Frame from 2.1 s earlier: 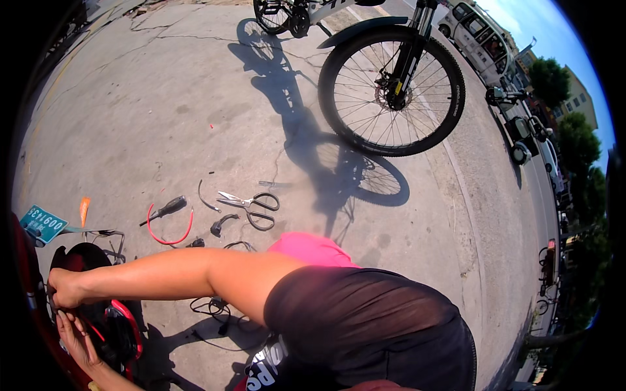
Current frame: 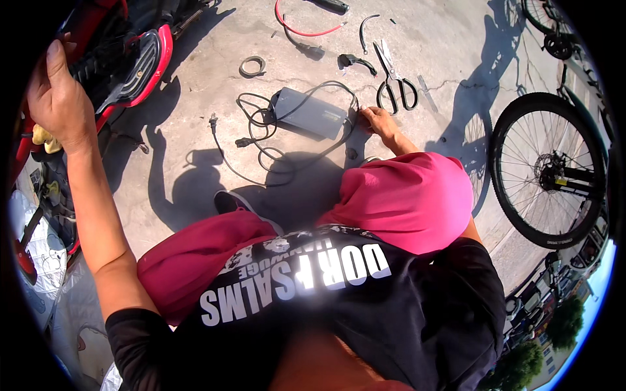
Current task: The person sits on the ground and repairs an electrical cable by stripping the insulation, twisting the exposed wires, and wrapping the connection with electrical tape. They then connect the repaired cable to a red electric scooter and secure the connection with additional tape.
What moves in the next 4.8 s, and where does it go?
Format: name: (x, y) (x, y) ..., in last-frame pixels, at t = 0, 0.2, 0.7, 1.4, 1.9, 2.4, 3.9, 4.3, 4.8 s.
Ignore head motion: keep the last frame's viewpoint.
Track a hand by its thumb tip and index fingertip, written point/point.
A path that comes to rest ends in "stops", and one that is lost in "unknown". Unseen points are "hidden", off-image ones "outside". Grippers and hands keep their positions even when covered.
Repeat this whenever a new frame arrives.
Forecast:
black charger cable: (356, 109) (357, 109) (348, 106) (340, 117) stops
roll of black electrical tape: (252, 66) (252, 66) (252, 66) (252, 66) (252, 66) (256, 67) (305, 68) (287, 62) (293, 23)
strip of black electrical tape: hidden hidden hidden hidden hidden hidden (333, 53) (326, 54) (341, 31)
right hand: (363, 108)/(360, 115) (356, 110)/(355, 114) (346, 116)/(344, 115) (346, 117)/(344, 119) (344, 114)/(340, 121) (361, 90)/(361, 91) (351, 55)/(356, 57) (368, 57)/(372, 59) (381, 42)/(388, 46)

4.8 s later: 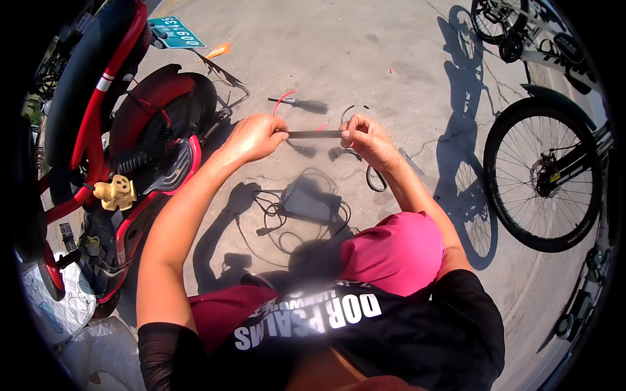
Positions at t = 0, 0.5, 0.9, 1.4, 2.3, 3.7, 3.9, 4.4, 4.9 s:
black charger cable: (337, 198) (337, 198) (337, 198) (337, 198) (337, 198) (317, 175) stops
roll of black electrical tape: (281, 135) hidden hidden hidden (256, 166) stops
strip of black electrical tape: (315, 134) (312, 142) (310, 148) (308, 156) (308, 152) (339, 178) (323, 187) hidden hidden
left hand: (285, 139)/(285, 135) (305, 140)/(304, 136) (300, 236)/(302, 236) (250, 181)/(253, 166) (299, 159)/(298, 156) (315, 176)/(314, 179) (312, 181)/(310, 183) (311, 179)/(314, 180) (307, 174)/(312, 177)
right hand: (345, 134)/(351, 136) (308, 150)/(305, 137) (314, 232)/(326, 234) (321, 131)/(303, 149) (324, 143)/(310, 159) (336, 170)/(333, 174) (320, 184)/(320, 185) (321, 178)/(318, 180) (318, 180)/(315, 181)

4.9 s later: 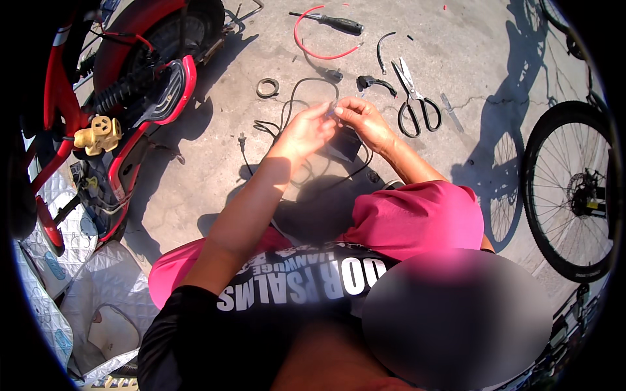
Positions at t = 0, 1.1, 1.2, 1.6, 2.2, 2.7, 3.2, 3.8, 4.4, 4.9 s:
left hand: (324, 102)/(330, 106) (330, 110)/(333, 109) (330, 112)/(333, 111) (332, 112)/(331, 109) (328, 109)/(328, 111) (331, 108)/(329, 107) (337, 111)/(334, 111) (335, 108)/(333, 108) (323, 98)/(323, 99) (313, 97)/(319, 100)
right hand: (338, 112)/(334, 112) (336, 113)/(334, 117) (336, 113)/(335, 118) (336, 109)/(337, 119) (339, 109)/(333, 109) (336, 112)/(341, 110) (333, 113)/(334, 106) (332, 113)/(334, 115) (344, 106)/(336, 108) (348, 107)/(347, 108)

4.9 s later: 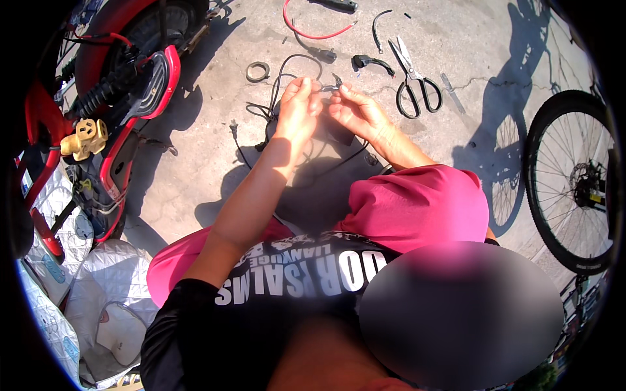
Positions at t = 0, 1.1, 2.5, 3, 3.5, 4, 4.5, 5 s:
black charger cable: (319, 88) (315, 85) (328, 93) (334, 96) stops
strip of black electrical tape: (331, 87) (329, 90) (343, 97) (341, 100) hidden hidden hidden hidden
left hand: (305, 79)/(312, 82) (315, 85)/(315, 85) (323, 89)/(322, 90) (330, 95)/(328, 96) (332, 99)/(330, 99) (327, 96)/(324, 95) (333, 104)/(334, 100) (332, 102)/(330, 98)
right hand: (343, 89)/(342, 89) (345, 91)/(346, 93) (347, 89)/(338, 86) (340, 96)/(333, 94) (333, 100)/(332, 99) (343, 98)/(343, 97) (340, 90)/(338, 85) (339, 97)/(338, 98)

